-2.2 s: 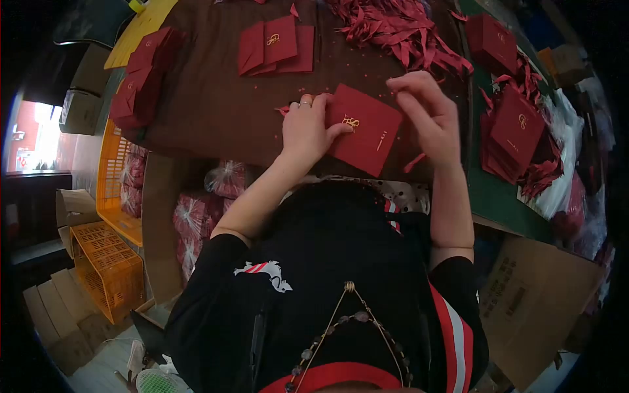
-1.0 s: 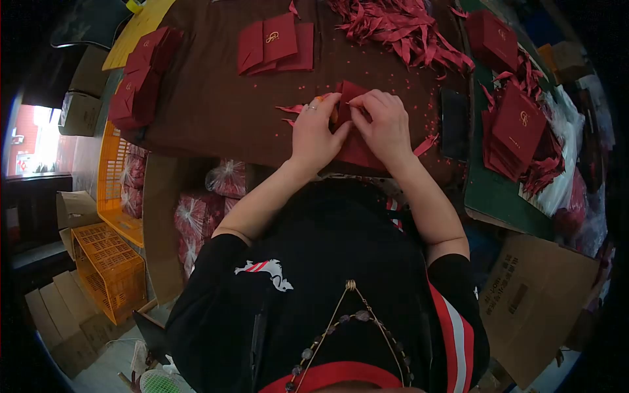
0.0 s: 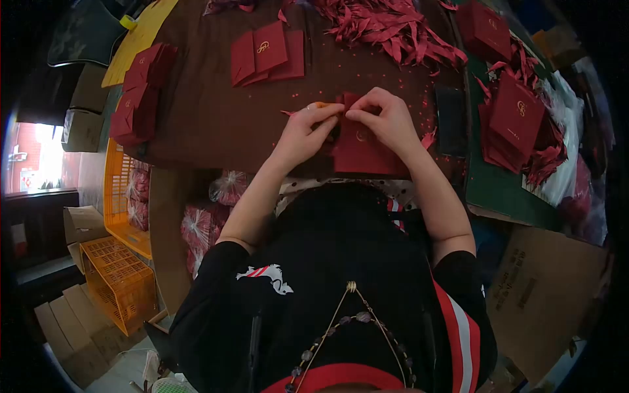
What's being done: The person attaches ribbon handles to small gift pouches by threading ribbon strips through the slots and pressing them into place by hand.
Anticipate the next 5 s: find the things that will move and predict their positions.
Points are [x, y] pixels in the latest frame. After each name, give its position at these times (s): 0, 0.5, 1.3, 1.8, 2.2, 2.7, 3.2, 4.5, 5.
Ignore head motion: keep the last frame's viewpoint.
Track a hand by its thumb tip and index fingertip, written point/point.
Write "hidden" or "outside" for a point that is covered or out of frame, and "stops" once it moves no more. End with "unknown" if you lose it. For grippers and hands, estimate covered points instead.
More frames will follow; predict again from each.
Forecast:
red paper gift bag with gold logo: [370, 138] [367, 131] [372, 123] [370, 123] [374, 123] [374, 117] [375, 116] [370, 112] [480, 81]
red ribbon strip: [426, 140] [362, 102] [366, 99] [369, 100] [367, 103] [362, 101] [358, 104] [343, 102] [481, 51]
left hand: [334, 122]/[343, 107] [334, 100]/[333, 96] [343, 136]/[326, 120] [344, 138]/[328, 123] [343, 134]/[332, 119] [342, 136]/[332, 123] [345, 141]/[342, 130] [293, 126]/[290, 121] [296, 124]/[291, 114]
right hand: [351, 115]/[358, 111] [358, 114]/[369, 96] [409, 92]/[409, 79] [398, 85]/[412, 94] [396, 81]/[393, 73] [352, 131]/[356, 126] [351, 140]/[357, 133] [373, 110]/[388, 71] [512, 90]/[510, 85]

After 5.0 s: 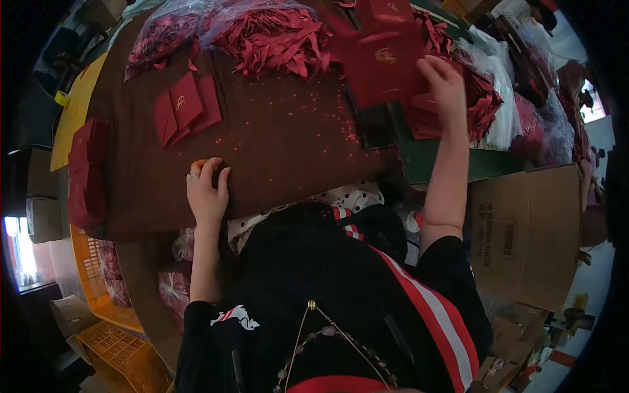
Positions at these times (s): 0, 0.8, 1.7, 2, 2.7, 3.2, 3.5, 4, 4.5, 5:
red paper gift bag with gold logo: [385, 67] [432, 75] stops
red paper gift bag with gold logo: [179, 108] [179, 108] [179, 108] [178, 109] [258, 155] [267, 165] [269, 160] [269, 165] [277, 162] [282, 163]
red ribbon strip: [378, 38] [435, 50] hidden hidden hidden hidden hidden hidden hidden hidden
red ribbon strip: hidden hidden hidden hidden [304, 66] [289, 75] [280, 110] [283, 99] [293, 103] [288, 103]
left hand: [225, 169]/[218, 160] [225, 170]/[219, 162] [202, 155]/[189, 144] [200, 136]/[170, 125] [261, 145]/[257, 122] [252, 145]/[232, 137] [244, 145]/[232, 141] [243, 145]/[236, 137] [249, 147]/[241, 135] [254, 153]/[249, 137]
right hand: [418, 63]/[416, 59] [458, 77]/[465, 76] [376, 71]/[377, 66] [303, 85]/[305, 79] [311, 77]/[302, 74] [290, 105]/[287, 101] [285, 125]/[280, 114] [258, 136]/[257, 131] [257, 145]/[259, 140] [259, 145]/[261, 138]

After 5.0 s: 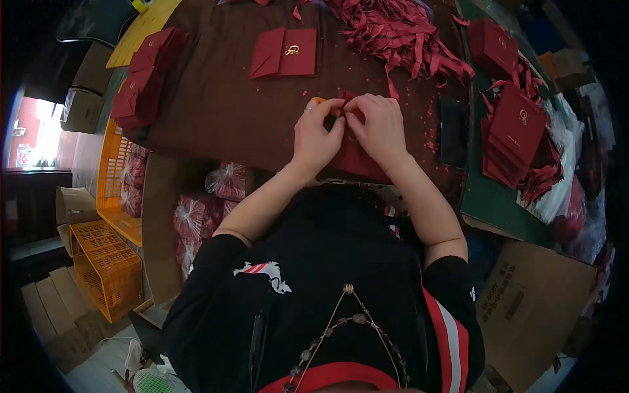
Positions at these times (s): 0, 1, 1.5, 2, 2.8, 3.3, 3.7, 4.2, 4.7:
red paper gift bag with gold logo: [361, 140] [372, 146] [378, 143] [370, 133] [369, 130] [374, 133] [381, 132] stops
red ribbon strip: [392, 87] [362, 120] [359, 121] [371, 114] [361, 106] [369, 111] stops
left hand: [340, 119]/[340, 102] [334, 123]/[333, 119] [342, 145]/[324, 119] [342, 141]/[327, 124] [343, 141]/[327, 130] [342, 140]/[336, 130] [343, 144]/[344, 130] [344, 146]/[345, 131] [346, 144]/[349, 133]
right hand: [349, 113]/[354, 108] [354, 129]/[357, 113] [365, 121]/[368, 105] [419, 154]/[425, 144] [358, 133]/[355, 121] [354, 140]/[357, 132] [359, 138]/[367, 130] stops

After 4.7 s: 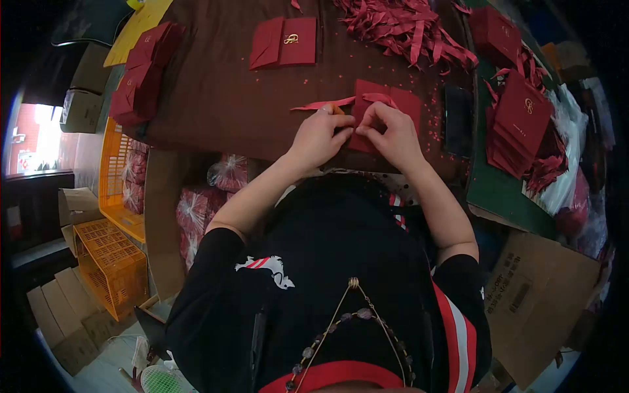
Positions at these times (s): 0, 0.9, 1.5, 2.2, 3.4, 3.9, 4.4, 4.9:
red paper gift bag with gold logo: [385, 118] [386, 113] [380, 130] [365, 126] [373, 131] [381, 132] stops
red ribbon strip: [374, 97] [358, 106] [348, 120] hidden hidden hidden hidden hidden
red ribbon strip: hidden [420, 47] [421, 38] [417, 148] [421, 141] [426, 141] [397, 146] [386, 142]
left hand: [350, 132]/[351, 122] [285, 122]/[284, 117] [341, 159]/[360, 141] [347, 95]/[337, 68] [355, 126]/[343, 96] [356, 130]/[349, 99] [362, 130]/[350, 100] [360, 124]/[347, 93]
right hand: [360, 129]/[370, 121] [378, 130]/[399, 104] [416, 65]/[412, 61] [409, 97]/[411, 87] [359, 110]/[363, 106] [362, 109]/[365, 107] [361, 108]/[364, 104] [359, 98]/[363, 94]

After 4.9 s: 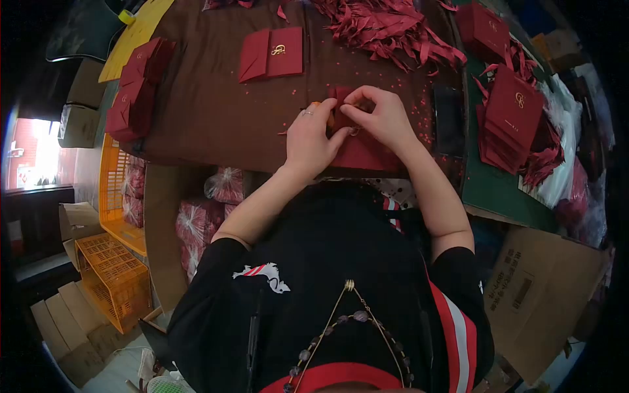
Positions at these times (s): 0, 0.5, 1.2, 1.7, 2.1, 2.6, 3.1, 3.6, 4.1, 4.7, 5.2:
red paper gift bag with gold logo: [370, 134] [362, 136] [380, 134] [388, 126] [372, 121] [366, 124] [370, 123] [372, 117] [356, 117] [369, 119] [369, 120]
red ribbon strip: hidden hidden hidden hidden [317, 89] [318, 94] [321, 93] [310, 103] hidden hidden hidden
red ribbon strip: [374, 147] [376, 149] [362, 107] [365, 100] [366, 106] [382, 95] [393, 95] [361, 94] [367, 95] stops
left hand: [348, 131]/[334, 101] [347, 133]/[339, 105] [341, 105]/[342, 101] [345, 126]/[337, 103] [342, 134]/[335, 108] [343, 134]/[337, 110] [343, 132]/[331, 111] [341, 134]/[329, 120] [343, 134]/[336, 117] [344, 136]/[345, 122] [337, 129]/[338, 122]
right hand: [345, 105]/[350, 101] [343, 111]/[350, 113] [350, 118]/[359, 105] [367, 106]/[371, 91] [412, 142]/[419, 131] [439, 116]/[436, 111] [457, 104]/[453, 94] [355, 125]/[352, 118] [352, 127]/[355, 121] [358, 125]/[365, 121] [355, 125]/[374, 91]

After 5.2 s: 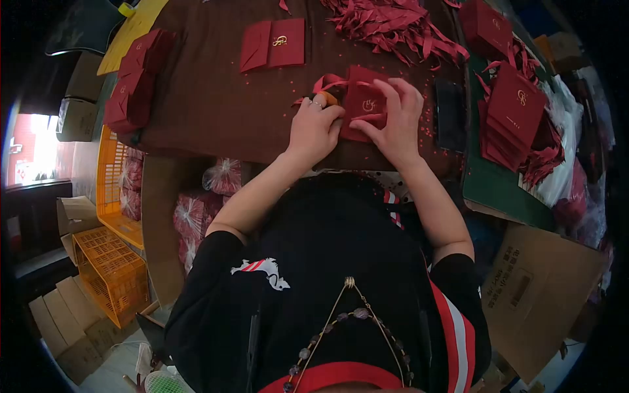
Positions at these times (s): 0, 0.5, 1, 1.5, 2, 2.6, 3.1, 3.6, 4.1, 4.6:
red paper gift bag with gold logo: [273, 44] [273, 44] [274, 41] [270, 41] [358, 89] [362, 110] [350, 108] [354, 120] [361, 126] [363, 129]
red ribbon strip: [370, 89] [343, 100] [346, 101] [346, 101] hidden hidden hidden hidden hidden hidden
red ribbon strip: hidden hidden [386, 40] [381, 40] [386, 34] [408, 32] [429, 172] [401, 172] hidden hidden
left hand: [338, 120]/[340, 114] [264, 107]/[262, 102] [291, 61]/[288, 42] [243, 36]/[244, 30] [313, 89]/[301, 69] [354, 99]/[344, 67] [336, 93]/[317, 82] [341, 102]/[332, 84] [344, 108]/[338, 89] [346, 116]/[341, 92]
right hand: [357, 117]/[377, 83] [358, 122]/[385, 86] [384, 49]/[381, 37] [380, 47]/[376, 38] [386, 39]/[381, 33] [410, 27]/[406, 18] [415, 72]/[404, 57] [356, 91]/[358, 85] [353, 99]/[355, 94] [353, 102]/[354, 97]

